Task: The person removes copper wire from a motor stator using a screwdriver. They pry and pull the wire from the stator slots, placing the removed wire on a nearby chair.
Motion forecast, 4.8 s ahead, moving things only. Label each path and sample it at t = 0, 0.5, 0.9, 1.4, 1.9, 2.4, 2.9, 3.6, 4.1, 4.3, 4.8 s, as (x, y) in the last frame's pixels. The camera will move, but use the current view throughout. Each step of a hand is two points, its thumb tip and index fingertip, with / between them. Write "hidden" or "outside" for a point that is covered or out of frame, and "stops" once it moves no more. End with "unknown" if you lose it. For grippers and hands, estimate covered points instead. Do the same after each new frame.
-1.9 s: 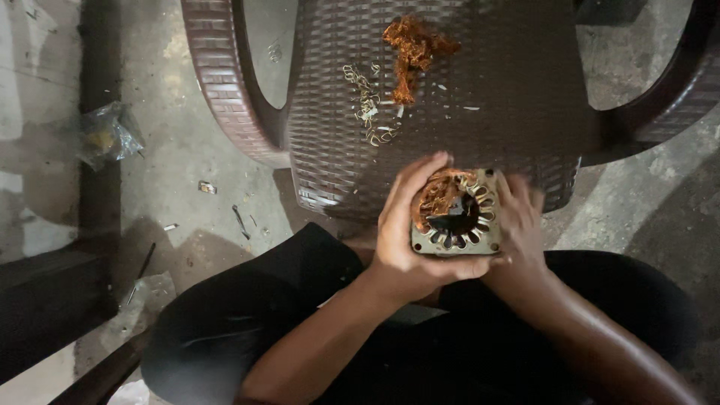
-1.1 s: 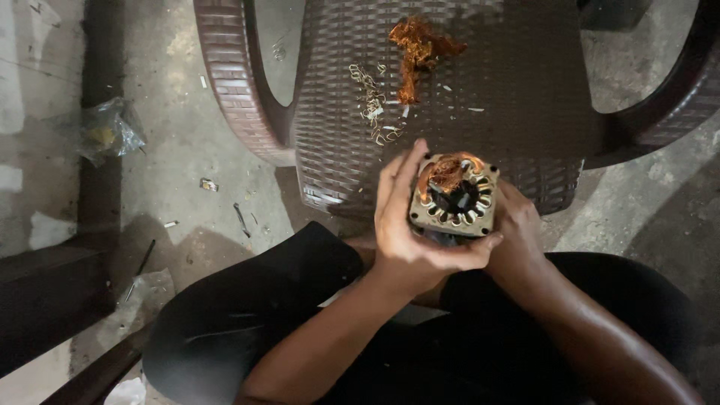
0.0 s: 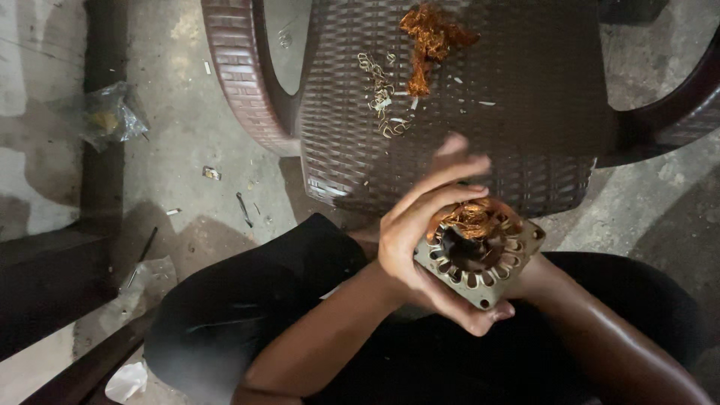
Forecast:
square metal motor stator with copper windings: (478, 249) (475, 253) (470, 237) (476, 230) (470, 226) (474, 242) (467, 247) (442, 231) (451, 232) (441, 223) (438, 224)
left hand: (496, 325)/(476, 190) (494, 326)/(468, 208) (495, 314)/(460, 185) (510, 293)/(464, 182) (504, 284)/(463, 183) (493, 315)/(467, 199) (463, 314)/(465, 207) (487, 289)/(432, 194) (503, 292)/(443, 195) (495, 284)/(425, 189) (490, 283)/(424, 186)
right hand: (446, 236)/(451, 218) (450, 242)/(453, 225) (449, 259)/(451, 243) (470, 227)/(472, 217) (462, 229)/(466, 212) (438, 233)/(439, 205) (441, 225)/(439, 198) (445, 277)/(434, 257) (440, 252)/(437, 220) (434, 262)/(426, 233) (442, 262)/(429, 238)

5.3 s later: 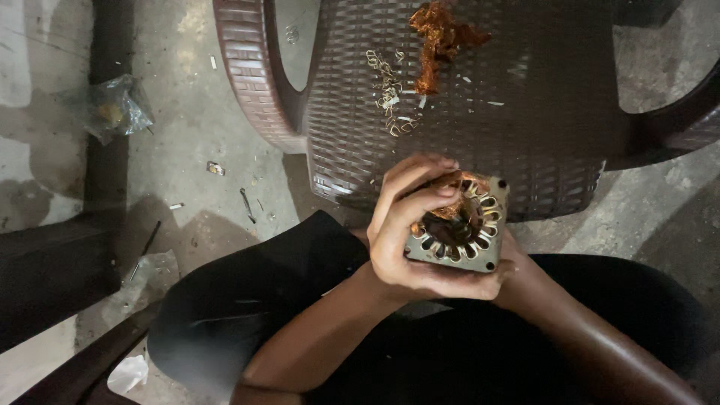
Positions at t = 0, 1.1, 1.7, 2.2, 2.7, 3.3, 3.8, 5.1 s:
square metal motor stator with copper windings: (456, 220) (460, 211) (466, 236) (460, 251) (457, 266) (465, 284) (468, 266) (463, 230)
left hand: (504, 276)/(449, 191) (509, 249)/(456, 184) (495, 291)/(469, 193) (476, 320)/(462, 210) (444, 342)/(458, 219) (443, 362)/(473, 240) (492, 348)/(456, 223) (500, 289)/(442, 195)
right hand: (443, 227)/(429, 205) (460, 240)/(467, 202) (463, 241)/(476, 212) (459, 247)/(468, 213) (465, 231)/(463, 205) (464, 261)/(464, 234) (443, 262)/(437, 223) (438, 259)/(445, 209)

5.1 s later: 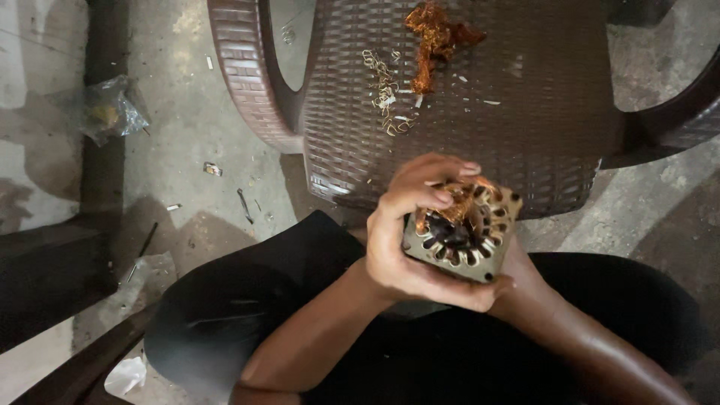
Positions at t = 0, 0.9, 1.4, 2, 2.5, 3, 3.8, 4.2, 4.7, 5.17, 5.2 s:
square metal motor stator with copper windings: (461, 227) (456, 207) (460, 205) (469, 216) (462, 237) (461, 248) (455, 251) (455, 233) (451, 220) (449, 226) (449, 226)
left hand: (499, 287)/(440, 193) (509, 256)/(440, 189) (514, 237)/(454, 185) (501, 267)/(482, 179) (480, 301)/(470, 188) (460, 314)/(472, 200) (437, 320)/(455, 198) (474, 309)/(447, 194) (491, 278)/(436, 184) (493, 287)/(438, 197) (493, 288)/(438, 197)
right hand: (437, 257)/(444, 207) (451, 232)/(469, 185) (474, 217)/(484, 202) (457, 239)/(465, 212) (429, 265)/(435, 212) (432, 286)/(424, 249) (487, 191)/(465, 202) (443, 228)/(444, 203) (459, 265)/(449, 230) (471, 276)/(456, 245) (472, 276)/(455, 245)

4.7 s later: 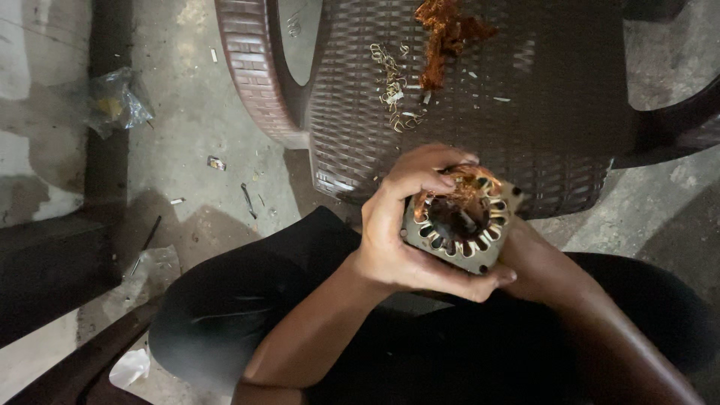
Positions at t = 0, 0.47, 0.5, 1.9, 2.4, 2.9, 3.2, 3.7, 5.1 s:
square metal motor stator with copper windings: (461, 219) (460, 225) (460, 225) (423, 199) (423, 196) (426, 182) (436, 181) (454, 217) (442, 189)
long-nose pliers with yellow-black handles: hidden hidden hidden (472, 233) (480, 234) (470, 259) (467, 259) hidden hidden
left hand: (501, 278)/(448, 182) (502, 287)/(450, 196) (503, 288)/(450, 196) (447, 261)/(386, 160) (442, 250)/(391, 155) (431, 226)/(399, 147) (434, 221)/(420, 145) (460, 281)/(446, 174) (455, 232)/(434, 155)
right hand: (465, 263)/(455, 228) (476, 274)/(461, 244) (477, 274)/(461, 244) (463, 263)/(442, 237) (476, 268)/(446, 238) (480, 293)/(435, 249) (469, 286)/(444, 245) (467, 257)/(458, 246) (457, 222)/(492, 153)

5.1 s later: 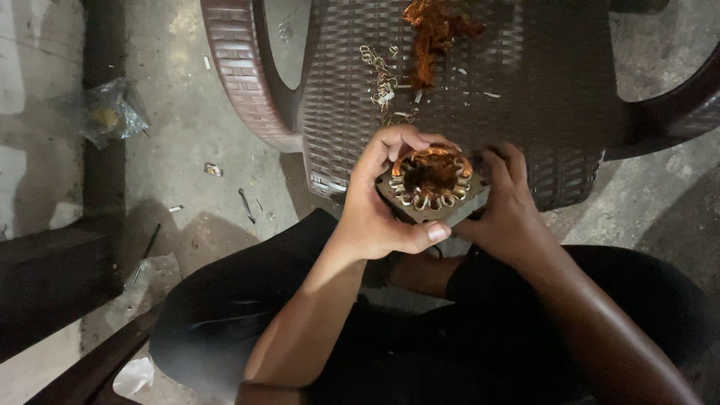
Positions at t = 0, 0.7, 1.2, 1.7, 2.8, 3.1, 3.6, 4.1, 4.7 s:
square metal motor stator with copper windings: (432, 187) (400, 167) (411, 183) (420, 183) (423, 182) (433, 187) (432, 187) (433, 187) (439, 193)
long-nose pliers with yellow-black handles: hidden (479, 179) (478, 236) (476, 219) (480, 196) hidden hidden hidden (444, 196)
left hand: (445, 229)/(423, 152) (407, 212)/(386, 128) (462, 238)/(397, 149) (481, 235)/(408, 158) (481, 223)/(402, 154) (486, 231)/(418, 157) (482, 233)/(410, 143) (480, 227)/(417, 131) (485, 240)/(421, 144)
right hand: (452, 220)/(484, 150) (474, 200)/(486, 211) (467, 255)/(450, 224) (477, 245)/(464, 208) (471, 214)/(467, 182) (464, 223)/(455, 193) (464, 238)/(444, 206) (464, 246)/(450, 209) (459, 251)/(441, 222)

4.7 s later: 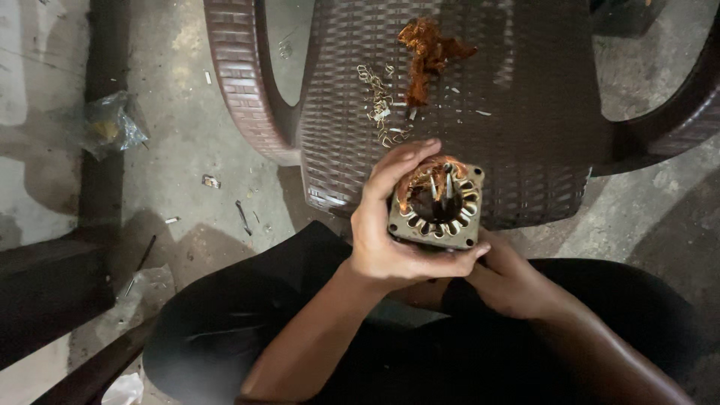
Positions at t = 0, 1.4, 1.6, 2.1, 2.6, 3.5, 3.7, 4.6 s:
square metal motor stator with copper windings: (436, 204) (443, 243) (444, 251) (439, 245) (436, 245) (445, 219) (444, 216) (432, 221)
long-nose pliers with yellow-black handles: (441, 207) hidden hidden hidden hidden hidden hidden (476, 258)
left hand: (481, 249)/(420, 158) (467, 308)/(453, 205) (465, 321)/(457, 210) (451, 320)/(455, 200) (473, 312)/(443, 193) (498, 258)/(435, 197) (496, 255)/(437, 189) (460, 283)/(437, 169)
right hand: (456, 261)/(438, 232) (431, 294)/(428, 239) (423, 276)/(420, 236) (440, 259)/(442, 225) (455, 277)/(443, 243) (457, 242)/(470, 199) (461, 241)/(466, 202) (460, 270)/(448, 240)

